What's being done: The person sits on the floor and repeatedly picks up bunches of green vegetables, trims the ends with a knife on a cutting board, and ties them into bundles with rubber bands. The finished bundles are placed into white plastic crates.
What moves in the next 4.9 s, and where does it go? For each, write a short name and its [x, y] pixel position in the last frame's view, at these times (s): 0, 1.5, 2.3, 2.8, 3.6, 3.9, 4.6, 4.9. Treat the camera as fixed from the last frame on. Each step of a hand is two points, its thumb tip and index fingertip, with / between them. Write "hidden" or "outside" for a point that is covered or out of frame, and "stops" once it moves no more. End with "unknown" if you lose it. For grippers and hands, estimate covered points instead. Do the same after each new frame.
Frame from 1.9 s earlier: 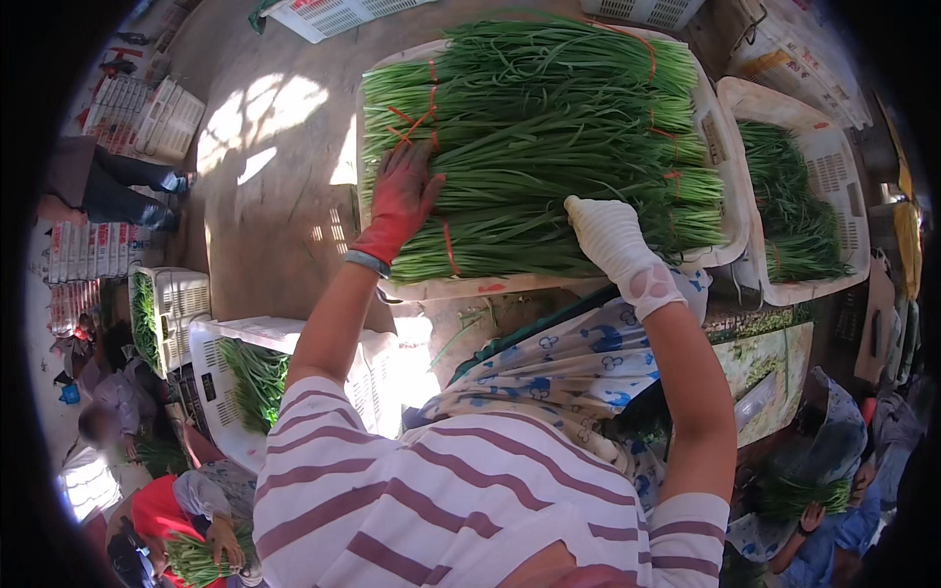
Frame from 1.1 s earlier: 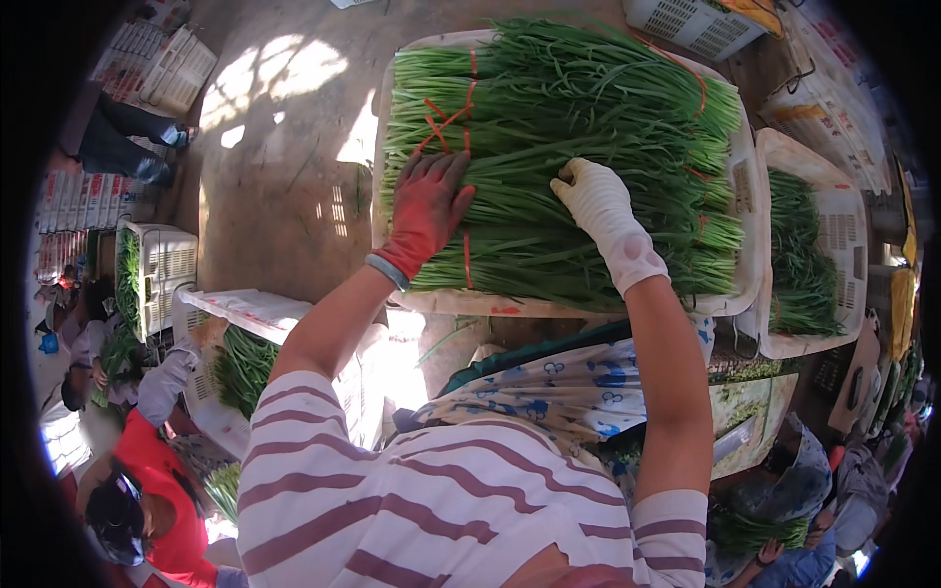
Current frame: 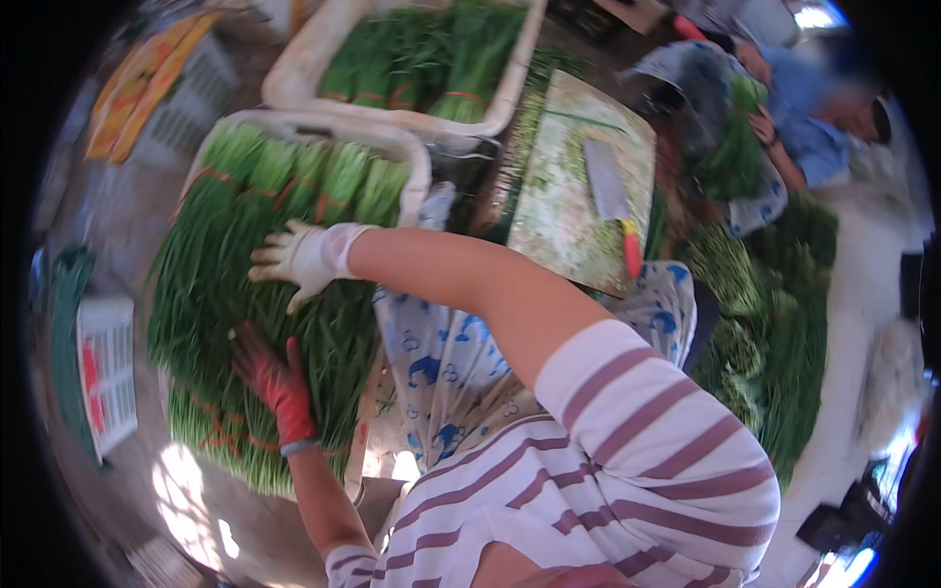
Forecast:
cleaver with red and yellow handle: [610, 196] [610, 196] [610, 196] [610, 196] [576, 214] [623, 249] [577, 218] [574, 202]
chive bundle tied with red string: hidden [682, 274] [645, 254] [689, 212] [483, 190] [484, 186] [467, 181] [475, 187]
left hand: [288, 337]/[244, 320] [591, 334]/[597, 305] [572, 346]/[572, 318] [677, 239]/[741, 239] [516, 228]/[555, 160] [537, 241]/[571, 168] [534, 233]/[539, 182] [539, 241]/[542, 191]
right hand: [292, 314]/[252, 275] [727, 352]/[728, 345] [633, 294]/[639, 282] [727, 264]/[700, 207] [573, 279]/[580, 247] [609, 297]/[619, 279] [572, 271]/[567, 257] [569, 251]/[560, 248]

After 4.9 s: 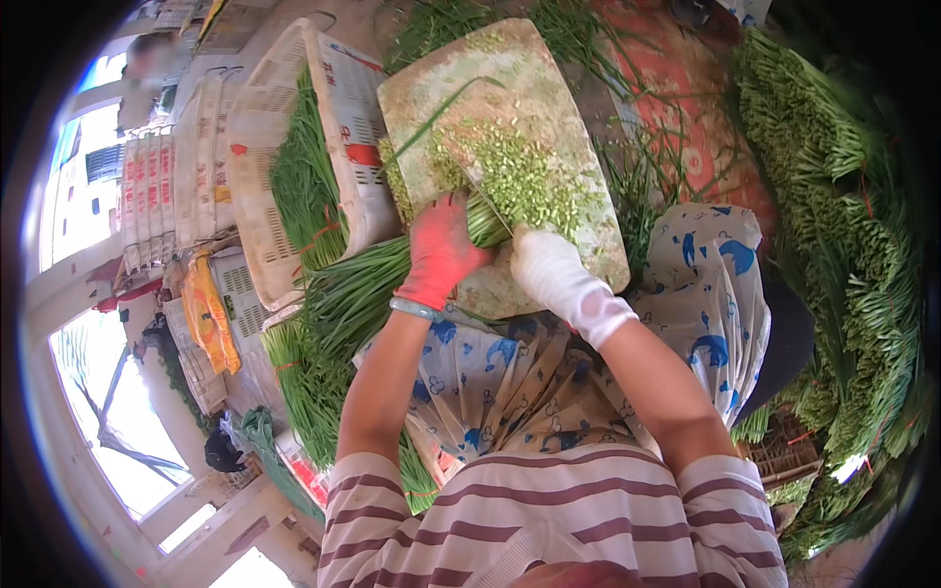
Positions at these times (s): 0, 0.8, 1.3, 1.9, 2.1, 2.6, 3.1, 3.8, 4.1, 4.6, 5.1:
cleaver with red and yellow handle: [485, 198] [446, 198] stops
chive bundle tied with red string: [394, 268] [382, 276] [367, 308] [338, 300] [338, 304] [316, 315] [322, 313] [294, 296] [390, 212] [408, 299] [400, 307]
left hand: [495, 255]/[462, 202] [493, 291]/[509, 265] [436, 326]/[455, 260] [362, 340]/[367, 278] [356, 360]/[362, 285] [335, 347]/[330, 300] [407, 350]/[388, 309] [378, 334]/[316, 302] [360, 346]/[367, 293] [364, 330]/[424, 292] [318, 354]/[315, 262]
right hand: [523, 251]/[523, 245] [483, 240]/[413, 185] [495, 324]/[491, 309] [638, 419]/[625, 403] [448, 342]/[418, 331] [652, 398]/[656, 387] [376, 341]/[358, 341] [446, 407]/[380, 265] [480, 311]/[458, 219] [535, 242]/[354, 171] [433, 396]/[338, 228]

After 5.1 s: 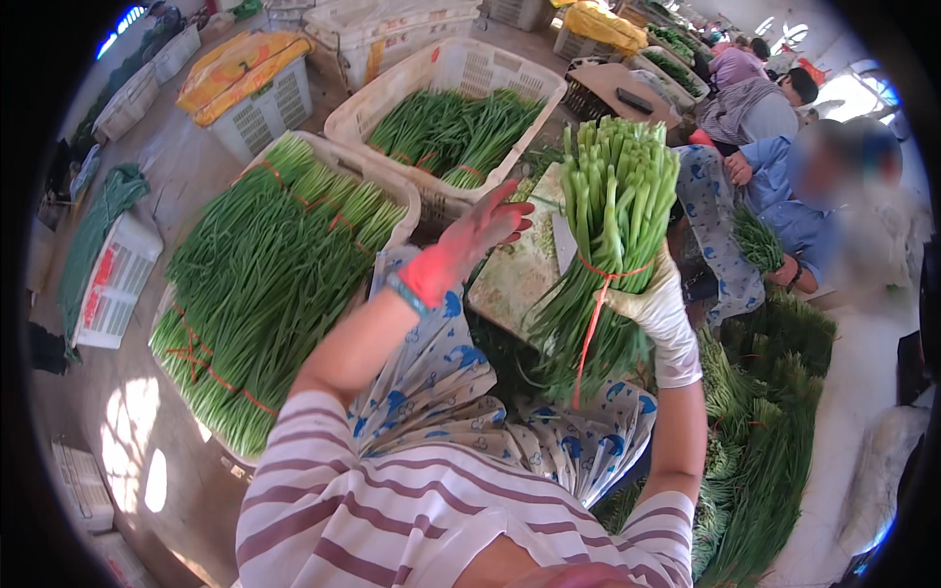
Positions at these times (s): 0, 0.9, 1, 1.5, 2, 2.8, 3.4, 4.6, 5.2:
chive bundle tied with red string: [610, 257] [448, 172] [403, 201] [235, 222] [253, 195] [240, 195] [254, 185] stops
left hand: [513, 213]/[512, 182] [381, 233]/[405, 172] [261, 208]/[270, 180] [244, 160]/[239, 155] [269, 189]/[262, 167] [275, 251]/[261, 190] [270, 245]/[253, 190] unknown
right hand: [597, 299]/[632, 214] [554, 107]/[519, 85] [479, 123]/[447, 109] [275, 227]/[282, 219] [263, 212]/[288, 207] [344, 195]/[348, 189] [330, 192]/[335, 196] [291, 280]/[284, 284] [311, 183]/[321, 195]

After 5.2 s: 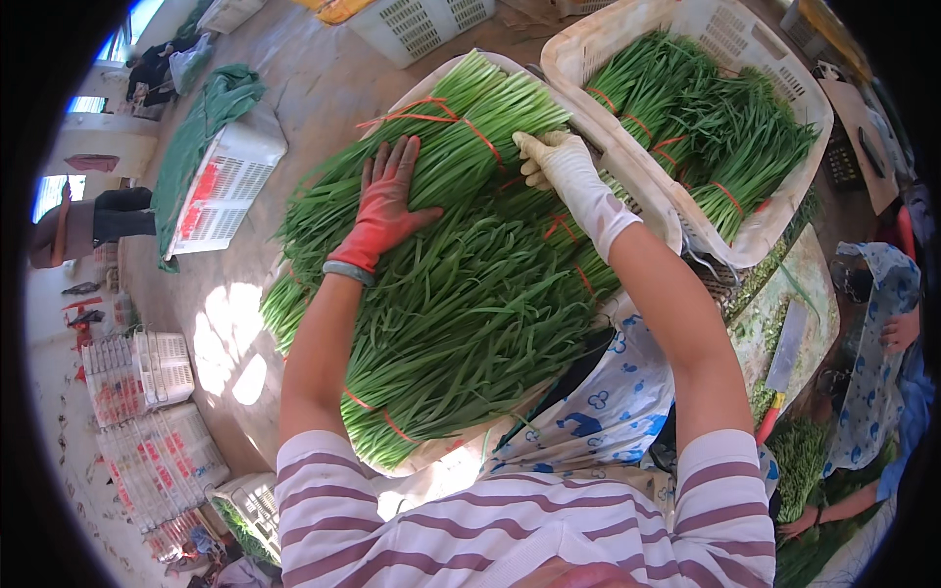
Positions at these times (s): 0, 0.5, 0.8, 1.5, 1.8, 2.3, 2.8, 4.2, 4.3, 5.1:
single chive stalk: hidden hidden hidden hidden hidden hidden hidden [603, 141] [624, 142] hidden
right hand: [511, 141]/[522, 158] [517, 137]/[519, 147] [533, 140]/[542, 141] [867, 198]/[861, 197] [599, 139]/[598, 142] [535, 129]/[537, 131] [717, 102]/[714, 100] [652, 128]/[647, 131] [707, 136]/[701, 139] [553, 142]/[555, 145]

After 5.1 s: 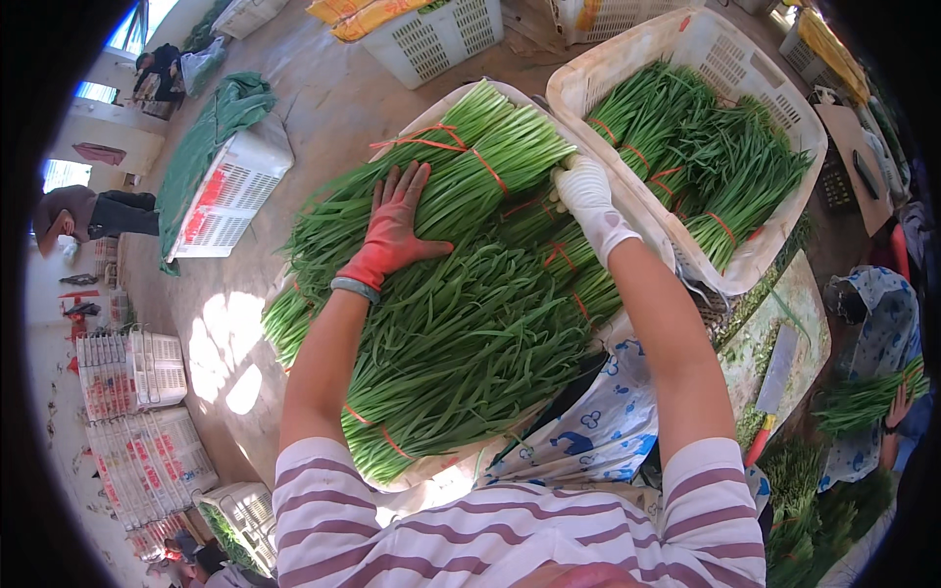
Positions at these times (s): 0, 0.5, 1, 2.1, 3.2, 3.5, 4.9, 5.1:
cleaver with red and yellow handle: [773, 379] [773, 379] [773, 379] [773, 379] [768, 351] [793, 362] [717, 417] [740, 365]
chive bundle tied with red string: hidden hidden [765, 446] [768, 444] [788, 372] [761, 350] [716, 365] [716, 372]
left hand: [448, 249]/[425, 162] [421, 226]/[410, 160] [483, 157]/[475, 109] [678, 287]/[680, 236] [822, 429]/[866, 313] [754, 382]/[822, 333] [701, 403]/[743, 363] [699, 409]/[740, 365]
right hand: [553, 170]/[555, 172] [855, 354]/[849, 347] [740, 567]/[742, 562] [715, 463]/[742, 456] [747, 392]/[765, 381] [766, 396]/[775, 385] [695, 464]/[695, 455] [721, 411]/[715, 405]

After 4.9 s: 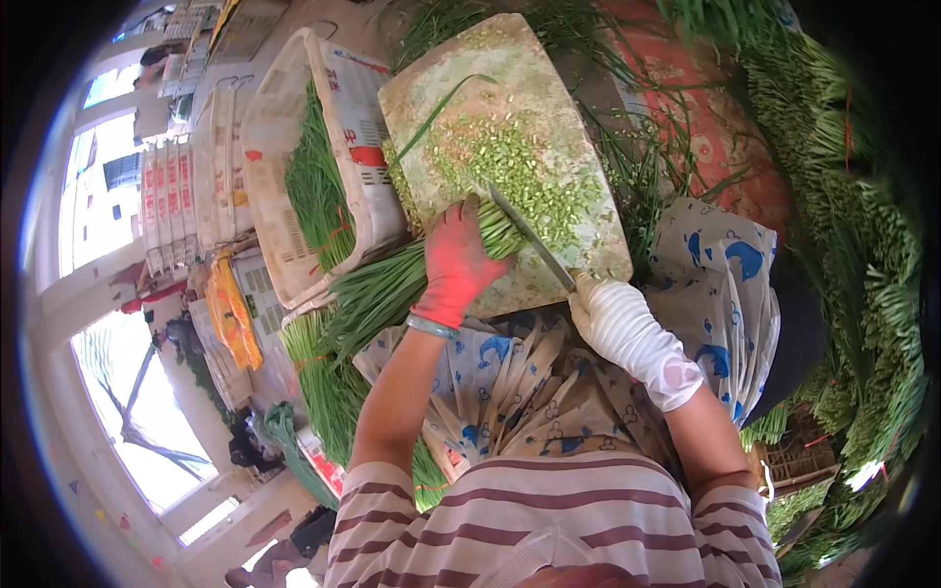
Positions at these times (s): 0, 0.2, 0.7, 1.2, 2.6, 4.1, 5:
cleaver with red and yellow handle: [531, 240] [486, 188] [476, 159] stops
chive bundle tied with red string: [412, 272] [409, 280] [379, 302] [377, 323] [336, 375] [243, 247] [332, 186]
left hand: [508, 254]/[470, 195] [513, 259]/[471, 199] [526, 316]/[498, 281] [499, 327]/[531, 273] [384, 331]/[400, 290] [216, 293]/[226, 266] [349, 220]/[332, 203]
right hand: [569, 294]/[572, 281] [524, 232]/[531, 227] [513, 262]/[430, 192] [514, 298]/[515, 227] [467, 377]/[451, 363] [481, 264]/[483, 242] [577, 271]/[568, 248]

